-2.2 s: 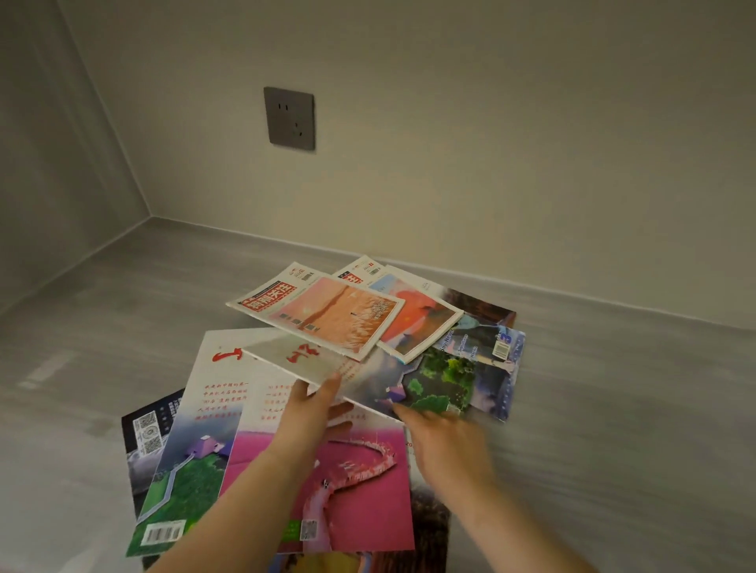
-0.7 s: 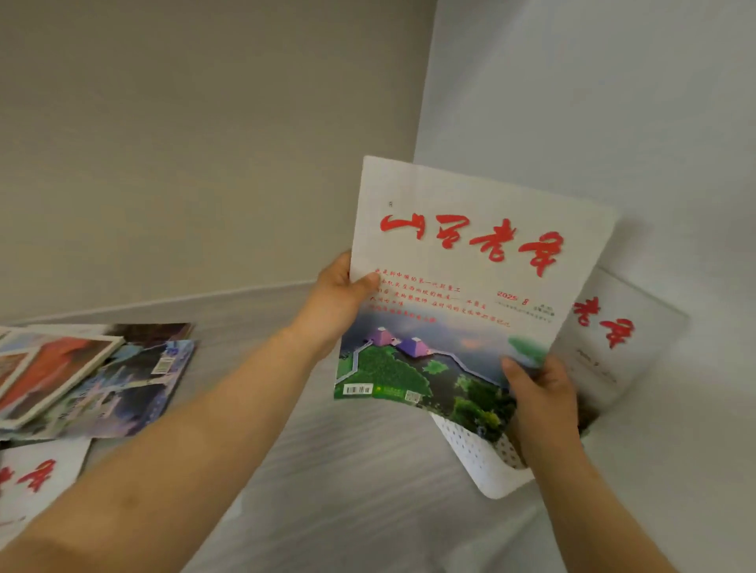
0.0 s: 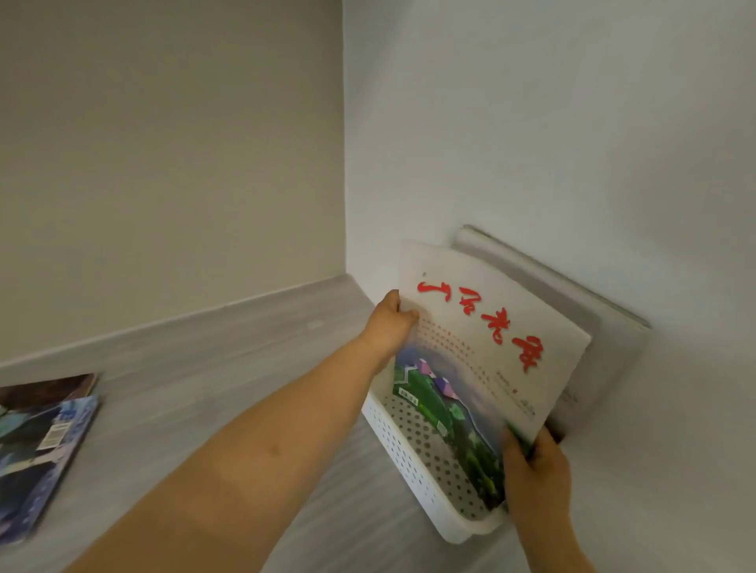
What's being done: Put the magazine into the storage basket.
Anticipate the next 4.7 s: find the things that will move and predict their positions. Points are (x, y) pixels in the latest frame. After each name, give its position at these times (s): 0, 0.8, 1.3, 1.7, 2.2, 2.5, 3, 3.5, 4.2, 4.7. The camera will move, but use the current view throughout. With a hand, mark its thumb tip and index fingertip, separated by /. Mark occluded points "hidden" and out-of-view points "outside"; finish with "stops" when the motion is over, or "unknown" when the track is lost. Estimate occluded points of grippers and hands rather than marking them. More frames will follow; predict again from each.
white magazine with green landscape cover: (482, 360) (519, 361) (366, 407) stops
white magazine with pink cover: outside outside outside outside outside outside outside outside (412, 306) (512, 340)
left hand: (412, 311)/(416, 300) (436, 369)/(433, 319) (313, 401)/(329, 385) outside outside outside outside outside (309, 305)/(325, 269) (417, 323)/(429, 304)
right hand: (506, 423)/(514, 402) (538, 421)/(539, 419) (450, 434)/(449, 441) (131, 557)/(120, 542) outside outside outside outside (463, 364)/(466, 335) (526, 401)/(534, 384)

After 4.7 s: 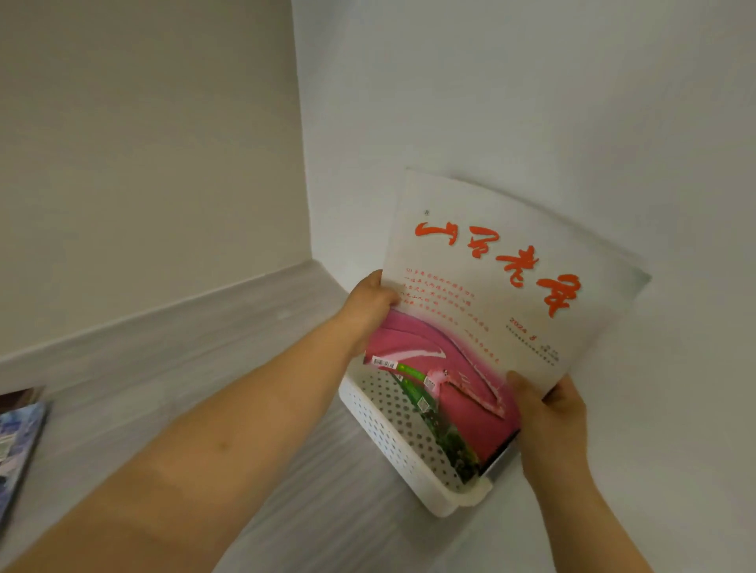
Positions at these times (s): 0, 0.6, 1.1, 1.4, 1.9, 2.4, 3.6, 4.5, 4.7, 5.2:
white magazine with pink cover: (490, 313) (485, 329) (493, 327) (497, 326) outside stops
white magazine with green landscape cover: hidden hidden hidden hidden hidden hidden hidden hidden outside (403, 279)
left hand: (393, 303)/(404, 283) (395, 328)/(409, 298) (397, 329)/(407, 301) (400, 335)/(413, 304) (335, 366)/(346, 348) outside unknown
right hand: (504, 372)/(513, 354) (520, 397)/(537, 383) (546, 375)/(558, 351) (554, 370)/(565, 345) (481, 394)/(491, 374) outside/(91, 561) outside outside outside (474, 327)/(477, 314)

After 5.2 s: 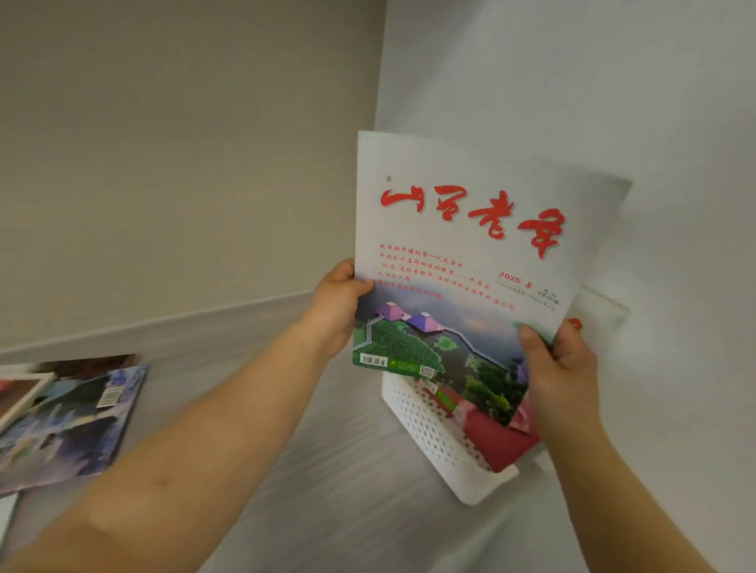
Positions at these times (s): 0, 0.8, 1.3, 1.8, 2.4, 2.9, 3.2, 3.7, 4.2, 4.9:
white magazine with green landscape cover: (470, 278) (499, 325) (492, 340) (515, 345) (529, 349) (450, 366) stops
left hand: (366, 287)/(379, 265) (424, 321)/(430, 309) (419, 327)/(427, 319) (442, 328)/(453, 311) (441, 337)/(436, 307) (138, 447)/(166, 434) outside outside outside outside
right hand: (515, 320)/(521, 305) (531, 371)/(530, 353) (521, 386)/(521, 369) (533, 399)/(529, 397) (541, 404)/(541, 402) (304, 417)/(301, 416) (60, 545)/(59, 539) outside outside outside

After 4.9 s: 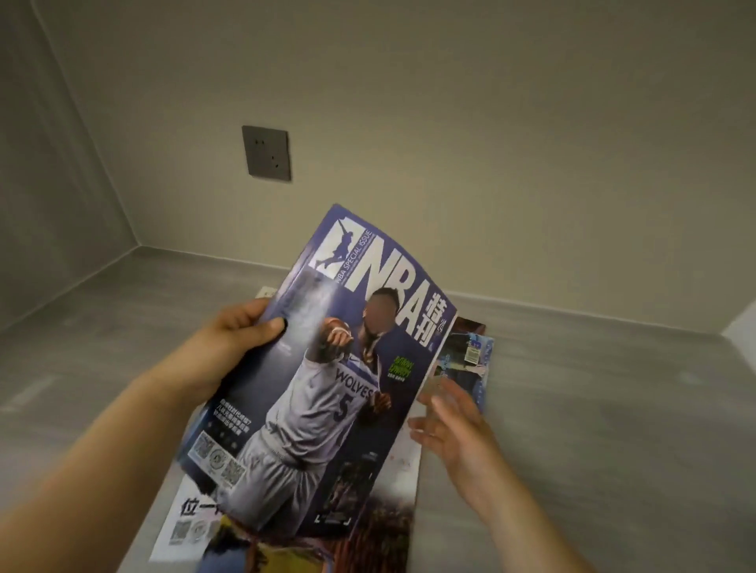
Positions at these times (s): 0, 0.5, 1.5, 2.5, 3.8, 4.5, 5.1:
dark blue NBA magazine: (325, 384) outside outside outside hidden hidden outside
white magazine with brown forest cover: (366, 532) (366, 532) hidden hidden (333, 487) (325, 464) (723, 407)
left hand: (292, 330)/(309, 324) (593, 329)/(630, 325) outside outside (291, 438)/(280, 417) (307, 408)/(314, 403) (578, 361)/(586, 344)
right hand: (427, 399)/(422, 376) outside outside outside (372, 464)/(393, 415) (397, 443)/(428, 407) outside

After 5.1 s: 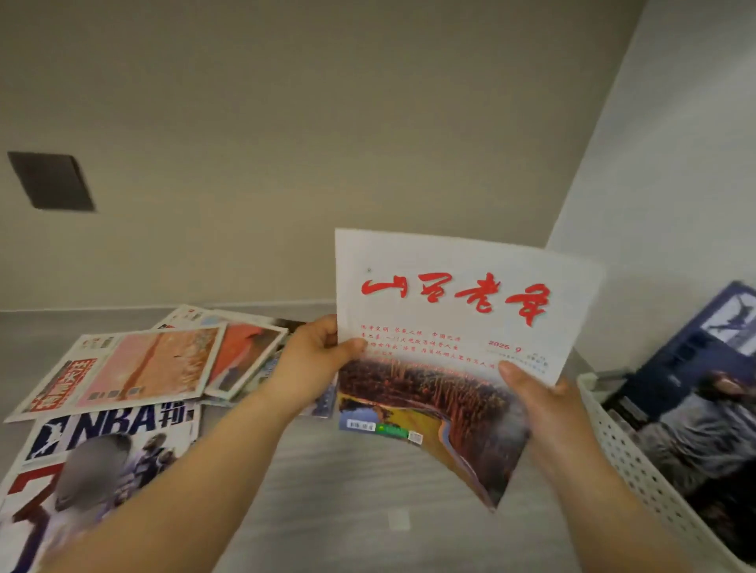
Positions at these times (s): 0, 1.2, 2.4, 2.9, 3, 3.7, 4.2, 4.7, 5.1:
white magazine with brown forest cover: (449, 354) (641, 416) (687, 434) (708, 420) stops
white NBA magazine: (89, 479) (89, 479) (89, 479) (89, 479) (89, 479) (89, 479) (158, 513) (149, 497) (121, 487)
left hand: (359, 342)/(369, 326) (646, 349)/(634, 342) (687, 408)/(666, 358) (539, 423)/(552, 420) (466, 435)/(492, 433) outside outside outside outside
right hand: (492, 362)/(498, 356) outside outside (679, 477)/(708, 476) (603, 464)/(618, 456) (149, 560)/(178, 478) (111, 565)/(165, 483) (147, 516)/(173, 463) (131, 464)/(126, 465)

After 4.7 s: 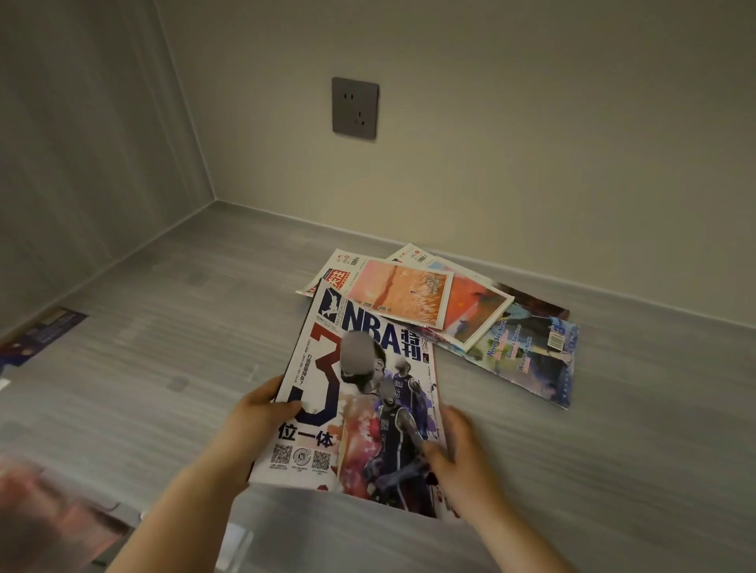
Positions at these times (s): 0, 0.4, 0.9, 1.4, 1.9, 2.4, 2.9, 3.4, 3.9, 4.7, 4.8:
white NBA magazine: (360, 402) (361, 392) (683, 379) outside outside outside outside outside outside hidden hidden
left hand: (299, 412)/(314, 387) (280, 400)/(299, 363) (581, 338)/(602, 318) outside outside outside outside outside outside (428, 347)/(402, 320) (427, 345)/(400, 320)
right hand: (420, 435)/(434, 395) (441, 393)/(432, 390) outside unknown

